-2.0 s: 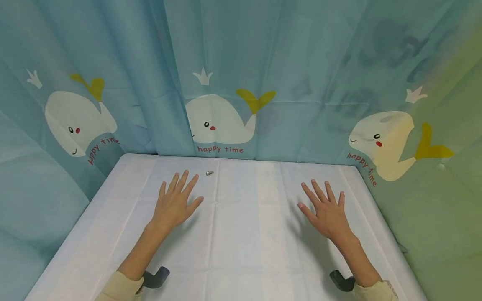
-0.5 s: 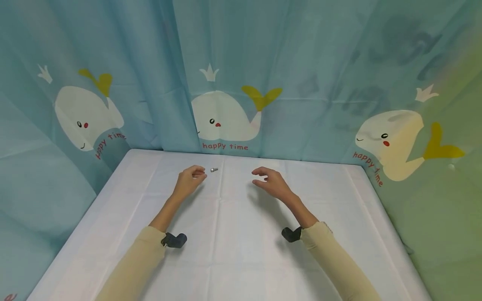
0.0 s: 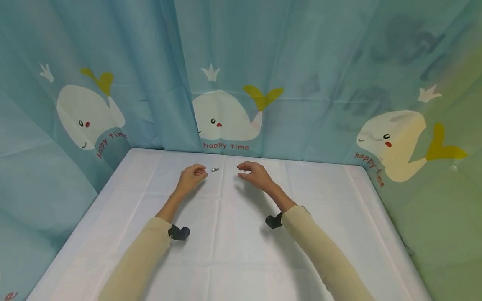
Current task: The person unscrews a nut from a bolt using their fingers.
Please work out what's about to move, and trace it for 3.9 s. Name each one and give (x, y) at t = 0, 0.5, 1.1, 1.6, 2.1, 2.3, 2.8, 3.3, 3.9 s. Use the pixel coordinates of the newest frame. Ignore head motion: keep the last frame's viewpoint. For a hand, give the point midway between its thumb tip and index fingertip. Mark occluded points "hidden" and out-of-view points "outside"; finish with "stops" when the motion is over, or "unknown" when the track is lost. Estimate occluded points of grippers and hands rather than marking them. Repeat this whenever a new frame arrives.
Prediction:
small silver bolt: (215, 170) (215, 170) (215, 170) (214, 169) (214, 171) (214, 171) (215, 169) (220, 168) (229, 169)
small silver nut: (214, 170) (214, 170) (214, 170) hidden hidden hidden hidden hidden (230, 169)
left hand: (206, 172) (208, 170) (211, 170) (212, 170) (213, 171) (213, 171) (214, 170) (219, 168) (229, 170)
right hand: (237, 171) (227, 166) (218, 168) (217, 171) (216, 171) (215, 172) (217, 170) (221, 169) (231, 170)

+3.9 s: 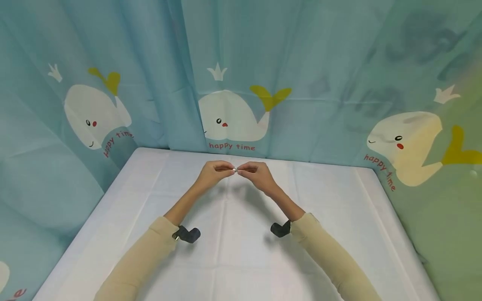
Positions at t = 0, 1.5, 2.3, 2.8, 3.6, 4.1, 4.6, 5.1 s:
small silver bolt: (235, 170) (264, 183) (268, 185) stops
small silver nut: (236, 170) (265, 183) (268, 185) stops
left hand: (234, 171) (263, 184) (268, 188) stops
right hand: (237, 171) (267, 184) stops

